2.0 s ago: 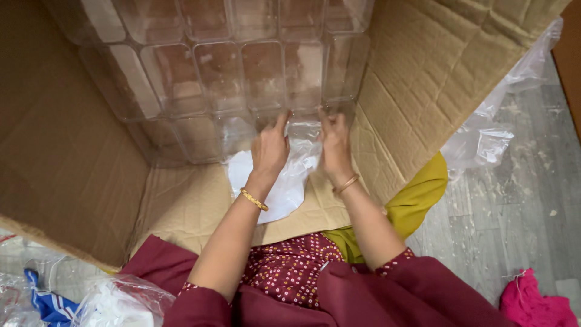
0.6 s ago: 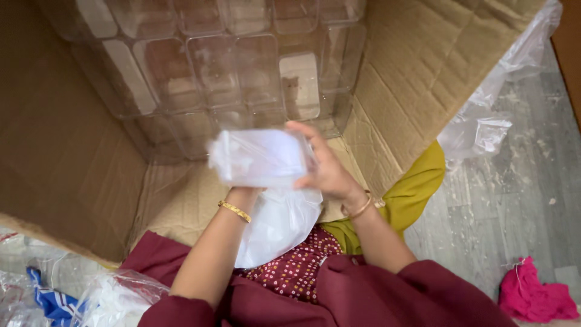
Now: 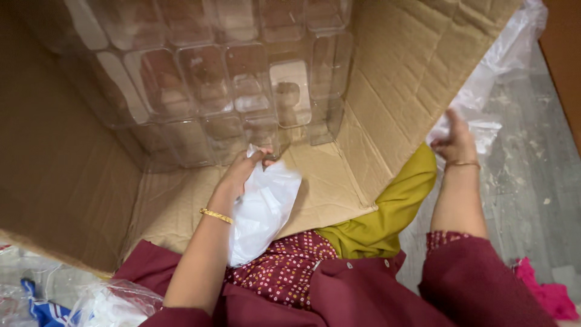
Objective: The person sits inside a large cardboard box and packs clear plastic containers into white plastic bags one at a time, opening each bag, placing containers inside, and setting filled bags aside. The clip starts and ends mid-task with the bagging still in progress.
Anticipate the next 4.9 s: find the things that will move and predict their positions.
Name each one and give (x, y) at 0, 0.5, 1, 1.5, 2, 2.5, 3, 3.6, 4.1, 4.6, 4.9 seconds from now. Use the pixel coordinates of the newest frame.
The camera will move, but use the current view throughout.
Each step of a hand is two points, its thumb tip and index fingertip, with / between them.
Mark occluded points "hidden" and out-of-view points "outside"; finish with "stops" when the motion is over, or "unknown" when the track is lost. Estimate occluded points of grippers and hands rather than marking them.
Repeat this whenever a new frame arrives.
bunch of white plastic bags: (261, 209) (249, 197) (242, 187) (226, 182) (230, 187) (202, 202) (218, 208) (215, 206) (214, 207) (220, 202) (220, 202)
clear plastic container: (290, 94) (290, 94) (300, 41) (296, 74) (292, 114) (266, 140) (276, 143) (274, 156) (272, 156) (271, 151) (273, 152)
left hand: (264, 152)/(271, 152) (250, 130)/(260, 132) (239, 110)/(250, 115) (228, 98)/(237, 96) (266, 122)/(235, 59) (236, 153)/(230, 103) (240, 154)/(240, 110) (236, 159)/(241, 113) (232, 157)/(240, 113) (246, 141)/(243, 105) (248, 137)/(248, 104)
right hand: (449, 102)/(445, 110) (525, 31)/(544, 18) (303, 62)/(277, 4) (321, 62)/(308, 38) (297, 98)/(284, 87) (273, 145)/(273, 118) (292, 139)/(302, 96) (281, 176)/(273, 117) (279, 179)/(269, 120) (266, 180)/(270, 117) (265, 180)/(274, 118)

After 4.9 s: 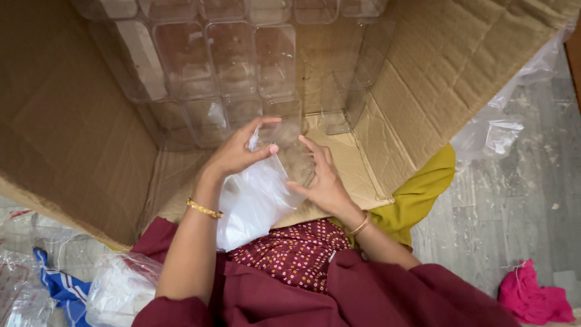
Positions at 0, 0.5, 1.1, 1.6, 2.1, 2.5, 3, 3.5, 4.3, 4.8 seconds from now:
bunch of white plastic bags: (251, 202) (269, 189) (282, 195) (286, 192) (292, 191) (277, 196) (275, 203) (281, 206) (286, 184) (291, 185)
clear plastic container: (289, 153) (310, 156) hidden hidden (326, 133) (308, 150) (310, 150) (264, 132) (449, 123) hidden
thin translucent plastic bag: hidden hidden (303, 168) (333, 148) (328, 151) (307, 146) (310, 136) (258, 129) (449, 120) hidden
left hand: (279, 151)/(279, 120) (257, 120)/(270, 124) (290, 137)/(295, 139) (313, 109)/(303, 110) (305, 116)/(298, 101) (284, 125)/(287, 125) (284, 133)/(286, 137) (282, 132)/(291, 126) (294, 126)/(303, 127) (300, 131)/(309, 126)
right hand: (288, 186)/(300, 135) (309, 154)/(332, 120) (317, 142)/(312, 139) (368, 110)/(363, 106) (351, 113)/(343, 97) (329, 123)/(323, 121) (328, 129)/(321, 127) (317, 143)/(300, 111) (461, 114)/(453, 118) (356, 157)/(358, 147)

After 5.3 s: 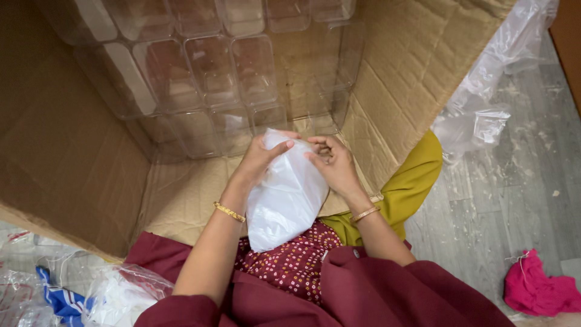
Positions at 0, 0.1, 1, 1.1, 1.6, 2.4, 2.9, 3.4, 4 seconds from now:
bunch of white plastic bags: (285, 193) (285, 193) (268, 199) (263, 201) (271, 198) (283, 220) (287, 205) (290, 202) (285, 200)
clear plastic container: (254, 71) (254, 71) (254, 71) (254, 71) (262, 79) (280, 153) (495, 96) hidden hidden
thin translucent plastic bag: hidden hidden (287, 173) (287, 164) (297, 155) (277, 154) (488, 102) hidden hidden
left hand: (291, 145)/(295, 137) (289, 144)/(290, 140) (252, 125)/(254, 129) (267, 137)/(263, 139) (266, 128)/(259, 112) (282, 144)/(289, 139) (306, 144)/(304, 133) (298, 138)/(307, 148) (298, 147)/(301, 143)
right hand: (309, 155)/(312, 142) (310, 148)/(310, 145) (320, 123)/(322, 135) (333, 114)/(333, 122) (307, 121)/(301, 109) (316, 143)/(305, 120) (496, 110)/(517, 123) (535, 92)/(519, 92) (315, 162)/(314, 157)

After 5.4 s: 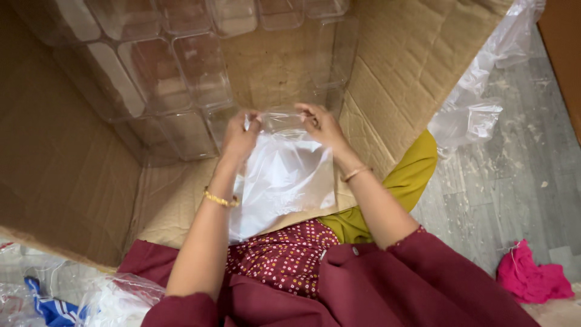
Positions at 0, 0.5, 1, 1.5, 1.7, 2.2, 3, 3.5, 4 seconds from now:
bunch of white plastic bags: (268, 195) (269, 198) (287, 216) (278, 201) (273, 198) (281, 192) (278, 191) (274, 187) (270, 195)
clear plastic container: (280, 114) (291, 135) (282, 145) (453, 100) hidden hidden hidden hidden hidden
thin translucent plastic bag: (290, 163) (291, 138) (272, 143) (450, 100) hidden hidden hidden hidden hidden
clear plastic container: (334, 53) (334, 53) (334, 53) (334, 53) (334, 53) (334, 53) (334, 53) (314, 80) (293, 141)
thin translucent plastic bag: hidden hidden hidden hidden hidden hidden (308, 151) (297, 165) (291, 155)
left hand: (259, 119)/(258, 116) (268, 159)/(269, 163) (288, 132)/(298, 129) (286, 142)/(289, 151) (274, 129)/(281, 144) (283, 124)/(288, 132) (294, 117)/(289, 121) (273, 118)/(266, 118) (261, 131)/(261, 135)
right hand: (303, 120)/(298, 107) (295, 146)/(298, 127) (310, 176)/(327, 124) (473, 90)/(460, 95) (516, 58)/(500, 61) (299, 147)/(298, 138) (347, 118)/(346, 117) (322, 122)/(319, 113) (302, 128)/(300, 129)

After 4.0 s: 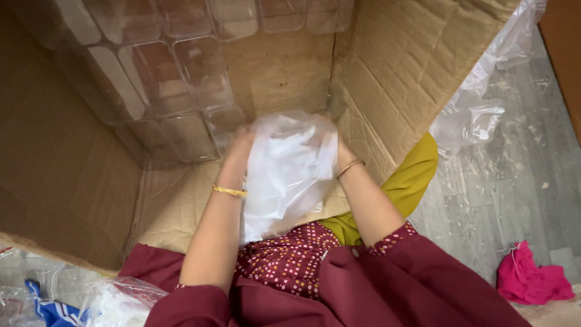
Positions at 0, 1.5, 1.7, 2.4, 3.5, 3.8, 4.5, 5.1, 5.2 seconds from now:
bunch of white plastic bags: (272, 195) (284, 198) (285, 198) (286, 194) (267, 163) (271, 186) (273, 188) (288, 210) (287, 212)
clear plastic container: (333, 102) (333, 102) (333, 102) (333, 102) (309, 113) (300, 131) (292, 130) (268, 148) (277, 149)
thin translucent plastic bag: hidden hidden hidden (307, 175) (296, 147) (295, 155) (287, 129) (249, 146) (252, 146)
left hand: (263, 131)/(263, 135) (287, 125)/(293, 139) (289, 122)/(295, 136) (304, 139)/(300, 134) (282, 100)/(277, 106) (269, 117)/(274, 117) (269, 138)/(270, 138) (291, 140)/(296, 130) (295, 139)/(300, 127)
right hand: (304, 127)/(302, 128) (490, 68)/(485, 63) (440, 129)/(439, 124) (325, 140)/(318, 139) (324, 129)/(320, 108) (315, 122)/(310, 117) (305, 127)/(301, 127) (293, 171)/(291, 123) (282, 182)/(295, 125)

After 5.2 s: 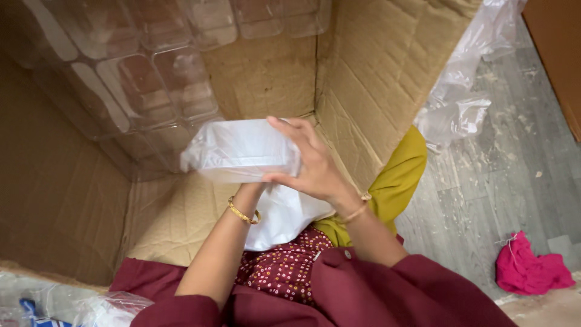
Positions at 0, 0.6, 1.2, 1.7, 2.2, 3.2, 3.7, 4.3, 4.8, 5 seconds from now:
bunch of white plastic bags: (281, 215) (280, 195) (270, 181) (268, 181) (232, 194) (266, 202) (271, 212) (225, 183) (241, 183) (246, 180)
clear plastic container: (247, 150) (419, 110) hidden hidden hidden hidden hidden hidden hidden hidden
thin translucent plastic bag: (240, 150) (419, 110) hidden hidden hidden hidden hidden hidden hidden hidden
clear plastic container: (212, 137) (212, 137) (212, 137) (212, 137) (212, 137) (270, 141) (246, 148) (496, 34) hidden hidden
thin translucent plastic bag: hidden hidden hidden hidden (247, 161) (269, 138) (239, 148) (497, 34) hidden hidden
clear plastic container: (184, 84) (184, 84) (184, 84) (184, 84) (184, 84) (184, 84) (184, 84) (228, 119) (235, 116) (240, 115)
left hand: (285, 141)/(290, 129) (285, 140)/(287, 138) (258, 121)/(272, 134) (261, 128)/(257, 130) (219, 142)/(210, 146) (248, 150)/(249, 150) (255, 138)/(255, 126) (210, 139)/(201, 124) (232, 137)/(204, 111) (237, 140)/(216, 110)
right hand: (269, 185)/(279, 126) (422, 97)/(416, 99) (291, 137)/(291, 113) (277, 125)/(273, 123) (262, 115)/(258, 114) (282, 141)/(278, 137) (302, 124)/(275, 111) (505, 60)/(497, 53) (521, 42)/(557, 21) (308, 101)/(298, 84)

